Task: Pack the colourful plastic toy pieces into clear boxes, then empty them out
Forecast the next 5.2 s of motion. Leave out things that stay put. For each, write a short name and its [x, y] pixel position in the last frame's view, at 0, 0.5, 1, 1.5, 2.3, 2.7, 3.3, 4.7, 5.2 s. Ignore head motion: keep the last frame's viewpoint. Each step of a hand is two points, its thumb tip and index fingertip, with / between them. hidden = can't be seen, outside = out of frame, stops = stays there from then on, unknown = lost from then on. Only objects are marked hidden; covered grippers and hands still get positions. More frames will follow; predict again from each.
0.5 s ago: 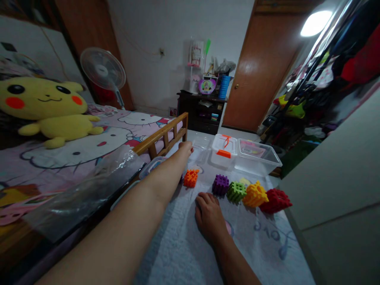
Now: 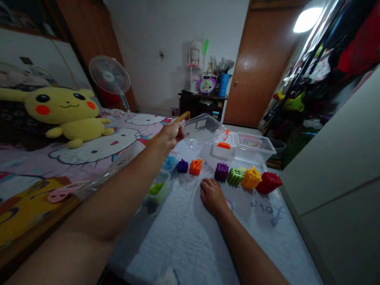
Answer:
clear plastic box: [201, 132] [200, 231] [205, 214] [205, 212] [211, 215] stops
clear plastic lid: [202, 126] [202, 216] [206, 205] [207, 205] [216, 209] [254, 215] [257, 223] [261, 206] hidden
left hand: [185, 128]/[181, 126] [181, 197]/[181, 189] [190, 186]/[189, 185] [190, 188]/[195, 183] [195, 190]/[199, 184] [196, 191]/[199, 185] [196, 192]/[198, 186] [183, 172]/[189, 162] [193, 172]/[193, 167]
right hand: [202, 190]/[198, 187] [208, 187]/[204, 187] [222, 238]/[222, 188] [219, 234]/[221, 190] [234, 196]/[235, 190] [272, 202]/[276, 199] [279, 211]/[282, 208] [239, 207]/[236, 202] [239, 207]/[236, 202]

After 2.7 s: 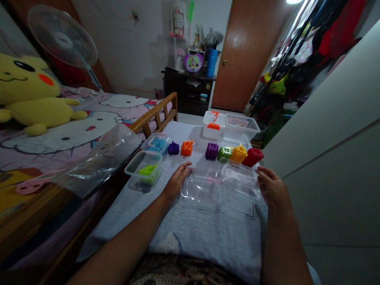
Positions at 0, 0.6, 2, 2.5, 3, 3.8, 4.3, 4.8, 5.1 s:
clear plastic lid: [240, 184] [243, 190] [247, 176] stops
stack of dark violet toy pieces: [173, 148] [173, 148] hidden hidden hidden [180, 161] [206, 177] [215, 192] [215, 196]
left hand: [189, 169]/[191, 164] [189, 169]/[191, 165] [174, 153]/[180, 144] [184, 153]/[184, 149] [185, 153]/[187, 149] [174, 165]/[180, 162] [198, 180]/[204, 178] [210, 194]/[215, 185] [212, 200]/[217, 190]
right hand: [255, 171]/[258, 169] [260, 178]/[262, 177] [228, 179]/[225, 176] [228, 180]/[225, 176] [228, 179]/[225, 176] [227, 179]/[224, 176] [229, 177]/[226, 173] [221, 178]/[218, 175] [219, 179]/[216, 175]

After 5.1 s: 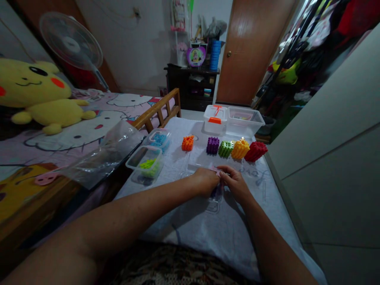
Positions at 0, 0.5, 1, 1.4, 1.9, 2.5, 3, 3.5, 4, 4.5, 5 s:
clear plastic box: [202, 198] [202, 198] [201, 196] [201, 197] [196, 192] [196, 190] [195, 190] [195, 190] [195, 190] stops
bunch of orange toy pieces: [188, 140] [188, 140] [188, 140] [188, 140] [188, 140] [191, 140] [191, 140] [192, 142] [192, 142] [190, 142] [195, 172]
left hand: [211, 193]/[217, 184] [212, 197]/[219, 185] [202, 180]/[206, 176] [205, 184]/[210, 178] [196, 162]/[198, 162] [185, 151]/[193, 135] [190, 150]/[192, 140] [188, 153]/[197, 140] [191, 149]/[195, 139] [189, 147]/[194, 137] [188, 174]/[204, 166]

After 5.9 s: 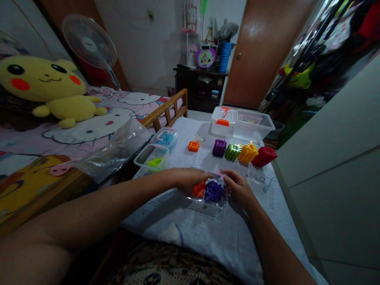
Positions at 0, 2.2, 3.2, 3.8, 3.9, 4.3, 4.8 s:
bunch of orange toy pieces: [194, 146] [196, 145] [191, 185] [191, 188] [191, 188] [189, 187] [188, 183]
left hand: [197, 199]/[216, 182] [193, 152]/[196, 146] [192, 194]/[195, 181] [189, 195]/[201, 178] [188, 192]/[200, 177] [187, 190]/[198, 177] [188, 197]/[182, 166]
right hand: [223, 177]/[220, 174] [223, 177]/[220, 174] [222, 177]/[220, 174] [222, 177]/[220, 174] [222, 177]/[220, 175] [227, 175]/[225, 173] [250, 183]/[251, 171]

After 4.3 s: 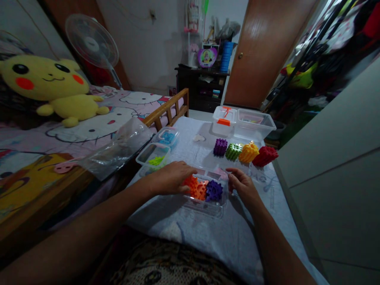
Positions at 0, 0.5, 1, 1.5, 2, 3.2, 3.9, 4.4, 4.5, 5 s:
clear plastic box: [202, 194] [200, 190] [201, 190] [203, 185] [205, 186] stops
clear plastic lid: [257, 177] [257, 177] [254, 184] [249, 190] [204, 178] [201, 178] [202, 180] [206, 180] [207, 181] [203, 179]
stack of dark violet toy pieces: [214, 191] [214, 191] [214, 191] [214, 191] [214, 191] [214, 191] [215, 184] [217, 184] [218, 184] [214, 180]
bunch of orange toy pieces: [200, 191] [200, 191] [200, 191] [200, 191] [200, 191] [200, 191] [202, 184] [205, 185] [205, 185] [201, 184]
left hand: [188, 189]/[198, 175] [189, 195]/[184, 164] [190, 195]/[184, 167] [192, 188]/[185, 165] [190, 191]/[186, 166] [190, 175]/[188, 174] [190, 174]/[188, 173] [190, 177]/[186, 178] [190, 179]/[186, 181] [189, 182]/[183, 185]
right hand: [228, 174]/[226, 172] [250, 182]/[251, 171] [246, 200]/[251, 171] [252, 197]/[255, 172] [211, 200]/[214, 168] [212, 190]/[214, 168] [226, 174]/[230, 169] [227, 172]/[230, 169] [227, 173]/[230, 169] [232, 171]/[229, 168]

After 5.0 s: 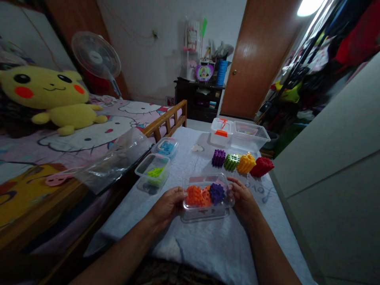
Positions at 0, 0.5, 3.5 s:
clear plastic box: [206, 199] [196, 175] [187, 136]
clear plastic lid: [207, 193] [195, 169] [187, 132]
stack of dark violet toy pieces: [217, 194] [207, 164] [192, 130]
bunch of orange toy pieces: [205, 198] [197, 172] [188, 135]
bunch of orange toy pieces: [194, 196] [188, 177] [185, 137]
left hand: [190, 195]/[183, 198] [185, 179]/[180, 183] [190, 136]/[188, 139]

